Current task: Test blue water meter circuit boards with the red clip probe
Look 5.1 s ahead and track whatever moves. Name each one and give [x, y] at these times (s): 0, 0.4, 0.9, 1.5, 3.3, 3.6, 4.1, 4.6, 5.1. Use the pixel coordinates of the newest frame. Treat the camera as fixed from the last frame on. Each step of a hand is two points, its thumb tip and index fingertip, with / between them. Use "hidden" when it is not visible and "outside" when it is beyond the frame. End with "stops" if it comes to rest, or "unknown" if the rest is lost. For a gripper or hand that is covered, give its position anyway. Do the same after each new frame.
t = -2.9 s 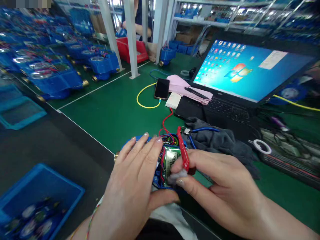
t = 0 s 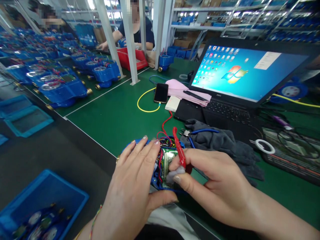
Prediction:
red clip probe with gray tip: [182, 160] [181, 163] [180, 169] [178, 168] [182, 167] [183, 168] [183, 169] [180, 172] [178, 175]
left hand: [176, 191]/[160, 147] [178, 193]/[161, 148] [175, 187]/[161, 149] [179, 192]/[162, 148] [167, 185]/[164, 147] [166, 184]/[163, 148] [165, 184]/[163, 147] [163, 181]/[164, 146] [159, 180]/[161, 147]
right hand: [177, 172]/[175, 176] [176, 178]/[174, 181] [177, 185]/[173, 187] [178, 185]/[173, 185] [175, 178]/[171, 183] [175, 178]/[170, 182] [175, 182]/[168, 185] unknown

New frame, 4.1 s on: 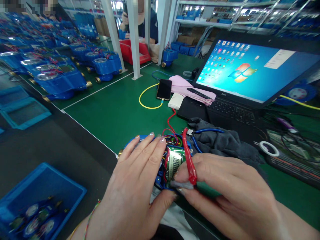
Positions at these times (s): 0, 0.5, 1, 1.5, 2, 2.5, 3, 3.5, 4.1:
red clip probe with gray tip: [191, 171] [188, 174] [185, 177] [186, 168] [190, 159] [204, 149] [236, 171] [211, 149] [223, 134]
left hand: [169, 185]/[168, 146] [167, 182]/[169, 145] [163, 181]/[166, 145] [170, 185]/[169, 147] [172, 188]/[167, 146] [169, 186]/[164, 157] [178, 181]/[186, 204] unknown

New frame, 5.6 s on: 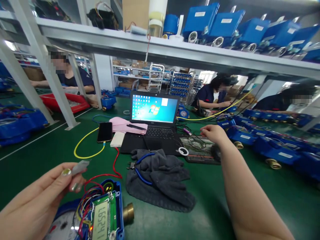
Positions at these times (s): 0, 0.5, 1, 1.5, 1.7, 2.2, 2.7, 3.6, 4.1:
red clip probe with gray tip: [78, 169] [85, 174] [89, 175] [91, 178] [91, 179] [94, 181] [94, 182] [95, 183] [97, 171]
purple lighter: [187, 131] [186, 133] [179, 124] [122, 176] [127, 171] [126, 173] [122, 176] [133, 164] [157, 181]
left hand: [71, 163]/[79, 170] [80, 171]/[84, 184] [81, 172]/[85, 188] [85, 172]/[87, 190] [85, 173]/[81, 194] [88, 175]/[81, 196] [89, 175]/[83, 197] [89, 176]/[83, 198] [93, 167]/[91, 181]
right hand: [201, 131]/[199, 132] [186, 134]/[190, 138] [184, 120]/[180, 124] [121, 177]/[123, 178] [124, 177]/[124, 175] [116, 177]/[127, 174] [115, 177]/[125, 176] [132, 174]/[138, 166] [160, 147]/[164, 154]

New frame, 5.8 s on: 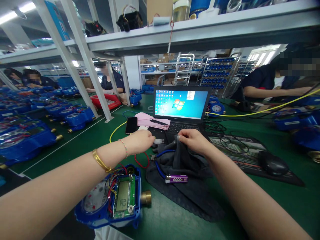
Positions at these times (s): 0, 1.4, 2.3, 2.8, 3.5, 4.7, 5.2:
red clip probe with gray tip: [157, 141] [131, 197] [133, 197] [131, 198] [128, 201] [130, 190] [130, 188]
dark gray cloth: [186, 170] [159, 164] stops
left hand: [154, 139]/[151, 147] outside/[120, 187] [127, 236]/[120, 184] [127, 234]/[120, 183] [127, 230]/[118, 181] [130, 231]/[120, 181] [130, 229]/[119, 179]
right hand: [178, 139]/[178, 144] [119, 225]/[113, 219] [121, 218]/[117, 217] [120, 216]/[116, 220] [119, 215]/[115, 221] [122, 212]/[115, 215] [123, 204]/[115, 207]

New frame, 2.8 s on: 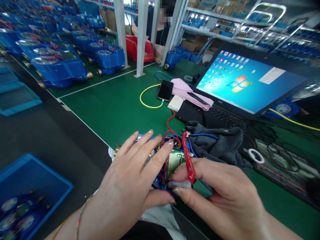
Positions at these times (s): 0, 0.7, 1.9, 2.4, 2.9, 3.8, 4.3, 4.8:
red clip probe with gray tip: [190, 170] [196, 170] [190, 162] [191, 158] [195, 155] [193, 156] [192, 158] [193, 158]
left hand: [177, 198]/[171, 148] [175, 194]/[170, 145] [177, 195]/[170, 145] [175, 193]/[170, 143] [178, 192]/[169, 144] [175, 193]/[169, 144] [177, 191]/[170, 145] [174, 193]/[169, 144]
right hand: [178, 184]/[175, 186] [180, 183]/[177, 188] [178, 179]/[175, 182] [181, 173]/[174, 173] [178, 174]/[176, 176] [181, 176]/[176, 178] [179, 178]/[174, 178] [177, 177]/[174, 181]

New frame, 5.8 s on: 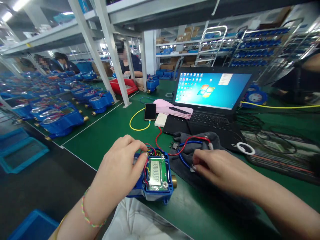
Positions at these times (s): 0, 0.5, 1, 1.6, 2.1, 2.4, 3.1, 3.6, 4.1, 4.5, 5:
blue-handled cutting pliers: [183, 149] [183, 147] [190, 148] [222, 124] [172, 186] [169, 186] [173, 180] [149, 134] [132, 143] stops
left hand: [147, 151]/[146, 153] [147, 152]/[146, 157] [148, 154]/[146, 159] [144, 156]/[140, 161] [143, 160]/[142, 166] [142, 160]/[141, 166] [141, 162]/[140, 172] [131, 161]/[130, 165] [123, 156]/[119, 158] [134, 189]/[135, 174] [157, 203]/[147, 165]
right hand: [199, 162]/[198, 166] [183, 160]/[184, 158] [193, 149]/[194, 152] [242, 123]/[215, 128] [176, 172]/[190, 193] [172, 175]/[184, 189] [183, 166]/[197, 186] [149, 141]/[153, 140] [199, 132]/[200, 137] [212, 144]/[214, 147] [210, 148]/[210, 144]

